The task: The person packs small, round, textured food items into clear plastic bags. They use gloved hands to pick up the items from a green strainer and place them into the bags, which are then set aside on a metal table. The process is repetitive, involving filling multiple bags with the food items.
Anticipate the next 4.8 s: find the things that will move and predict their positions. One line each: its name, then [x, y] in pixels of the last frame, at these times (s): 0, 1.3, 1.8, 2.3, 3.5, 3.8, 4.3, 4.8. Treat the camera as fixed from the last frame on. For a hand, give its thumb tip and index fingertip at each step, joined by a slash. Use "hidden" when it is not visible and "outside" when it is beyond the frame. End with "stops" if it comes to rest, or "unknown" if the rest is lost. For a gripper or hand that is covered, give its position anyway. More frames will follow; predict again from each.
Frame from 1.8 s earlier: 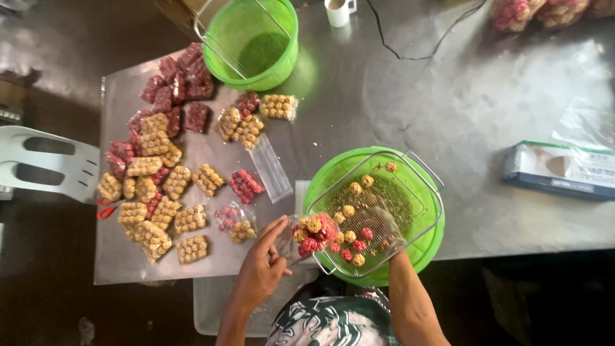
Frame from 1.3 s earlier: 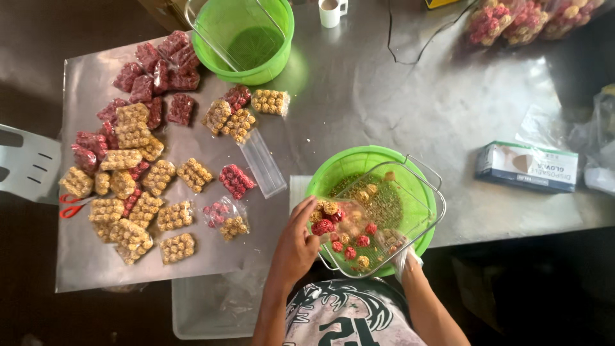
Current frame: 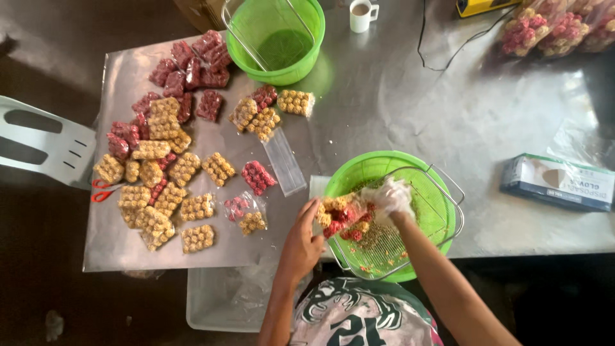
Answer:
clear bag of mixed red and yellow snack balls: [340, 216] [364, 226] [347, 216] [338, 205] [335, 206] [292, 207] [310, 214] [335, 213]
left hand: [317, 235]/[316, 196] [356, 231]/[357, 199] [324, 230]/[323, 191] [322, 221]/[321, 183] [319, 217]/[313, 182] [281, 227]/[271, 195] [297, 232]/[289, 199] [337, 235]/[321, 194]
right hand: [363, 192]/[392, 181] [380, 226]/[384, 205] [455, 196]/[453, 198] [383, 207]/[366, 203] [374, 199]/[377, 189] [345, 222]/[344, 192] [346, 213]/[323, 204] [343, 226]/[347, 184]

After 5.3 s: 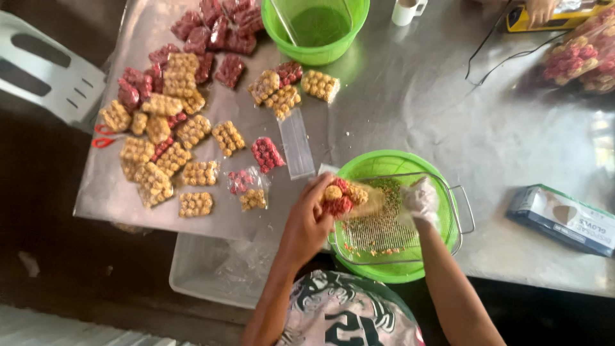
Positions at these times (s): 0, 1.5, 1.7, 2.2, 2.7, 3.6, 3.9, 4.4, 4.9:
clear bag of mixed red and yellow snack balls: [345, 197] [430, 166] [468, 134] [513, 76] [529, 80] outside outside stops
part-empty packet of yellow snack balls: [253, 198] [253, 198] hidden hidden hidden hidden hidden hidden [237, 202]
left hand: [326, 213]/[328, 171] [446, 144]/[453, 121] [505, 99]/[505, 74] [585, 45]/[563, 32] [612, 48]/[596, 56] outside outside [379, 183]/[378, 180] [266, 200]/[253, 201]
right hand: [403, 184]/[415, 185] [499, 223]/[504, 217] [523, 236]/[521, 231] [561, 288]/[565, 285] [540, 276]/[542, 274] unknown

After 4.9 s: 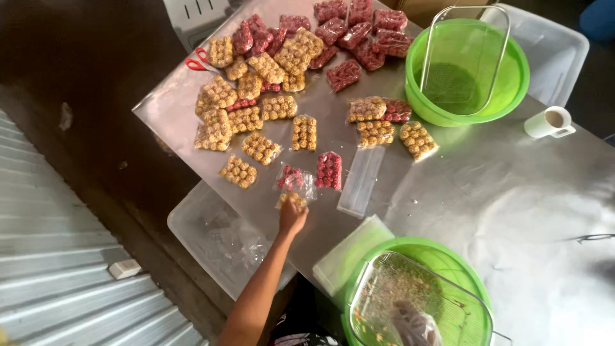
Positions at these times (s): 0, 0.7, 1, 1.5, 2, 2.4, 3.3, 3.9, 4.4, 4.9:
part-empty packet of yellow snack balls: [291, 201] [335, 181] [477, 298] outside outside outside hidden hidden hidden hidden
part-empty packet of red snack balls: [290, 178] [317, 176] [379, 277] outside [423, 339] outside hidden hidden hidden hidden
packet of yellow snack balls: [238, 172] [238, 172] [238, 172] [238, 172] [238, 172] [238, 172] [238, 172] [245, 189] [280, 210] outside
left hand: [308, 207]/[297, 200] [318, 181]/[314, 178] [385, 251]/[382, 247] [425, 321]/outside [424, 327]/[422, 337] outside [264, 268]/[266, 268] [248, 206]/[232, 187] [279, 219]/[278, 205] [376, 328]/[376, 323]
right hand: [395, 306]/[399, 298] [374, 282]/[386, 277] [429, 302]/[434, 297] outside outside outside [342, 303]/[346, 294] [357, 301]/[362, 299] [351, 301]/[355, 294] [396, 333]/[391, 333]

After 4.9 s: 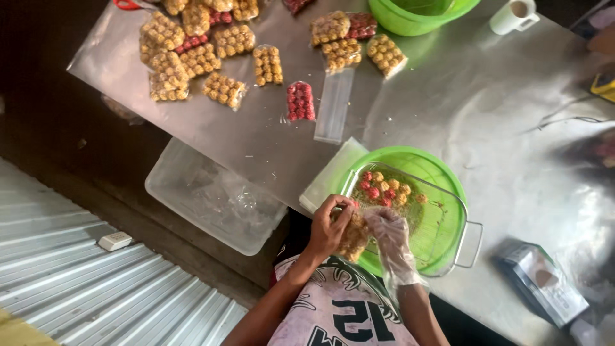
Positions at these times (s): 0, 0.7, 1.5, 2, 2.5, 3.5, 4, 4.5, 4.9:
packet of yellow snack balls: [351, 234] [387, 226] [398, 206] hidden hidden hidden hidden hidden hidden
packet of red snack balls: [300, 101] [300, 101] [300, 101] [298, 98] [313, 92] [306, 191] [350, 210] [387, 213] [392, 233]
left hand: [349, 208]/[350, 206] [386, 214]/[375, 206] [356, 172]/[351, 179] [306, 97]/[280, 94] [319, 93]/[309, 83] [310, 185]/[305, 172] [347, 177]/[351, 176] [367, 215]/[370, 191] [386, 226]/[397, 210]
right hand: [368, 212]/[365, 214] [395, 252]/[398, 239] [430, 225]/[425, 227] unknown

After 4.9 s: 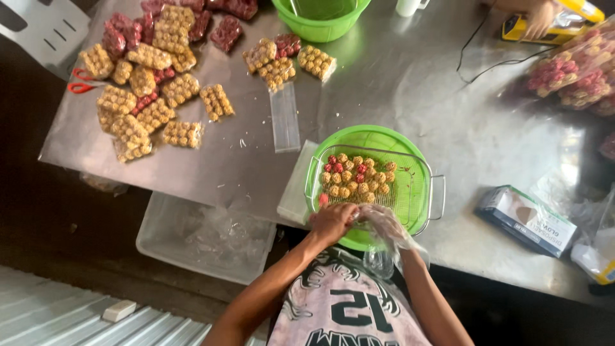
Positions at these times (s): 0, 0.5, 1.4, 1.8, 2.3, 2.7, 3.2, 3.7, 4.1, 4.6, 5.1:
packet of red snack balls: [357, 227] [360, 249] [360, 236] [362, 230] [362, 204] [368, 222] [362, 227] [369, 206] [367, 209] [363, 219] [313, 228]
left hand: [351, 222]/[357, 204] [359, 212]/[352, 218] [353, 203]/[349, 206] [359, 196]/[354, 199] [359, 206]/[361, 212] [364, 215]/[361, 222] [359, 217]/[360, 221] [362, 215]/[363, 221] [360, 223]/[363, 225] [363, 231]/[365, 231] [330, 235]/[329, 232]
right hand: [362, 216]/[360, 207] [369, 220]/[369, 224] [369, 235]/[370, 225] [369, 233]/[369, 245] [374, 223]/[368, 228] [375, 227]/[369, 215] [389, 220]/[377, 213] [373, 222]/[371, 235] [366, 230]/[359, 222] [370, 219]/[365, 219] [333, 203]/[330, 205]

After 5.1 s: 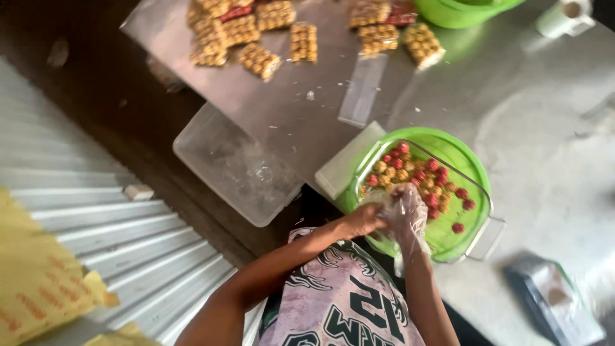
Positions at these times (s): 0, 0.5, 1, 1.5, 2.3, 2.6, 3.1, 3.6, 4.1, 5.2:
empty clear plastic bag: hidden hidden hidden [344, 157] [463, 177] [473, 186] [476, 188] [473, 211] [480, 212] [463, 203]
left hand: [391, 222]/[387, 218] [241, 177]/[230, 174] [339, 174]/[330, 167] [325, 158]/[326, 157] [447, 174]/[442, 166] [458, 187]/[453, 181] [460, 185]/[468, 171] [456, 199]/[484, 196] [486, 197]/[485, 193] [465, 187]/[465, 192]
right hand: [405, 193]/[398, 193] [368, 195]/[365, 200] [382, 213]/[380, 219] [384, 208]/[379, 212] [448, 204]/[445, 203] [460, 206]/[457, 201] [460, 205]/[462, 198] [509, 197]/[491, 198] [491, 206]/[489, 201] [478, 197]/[471, 196]

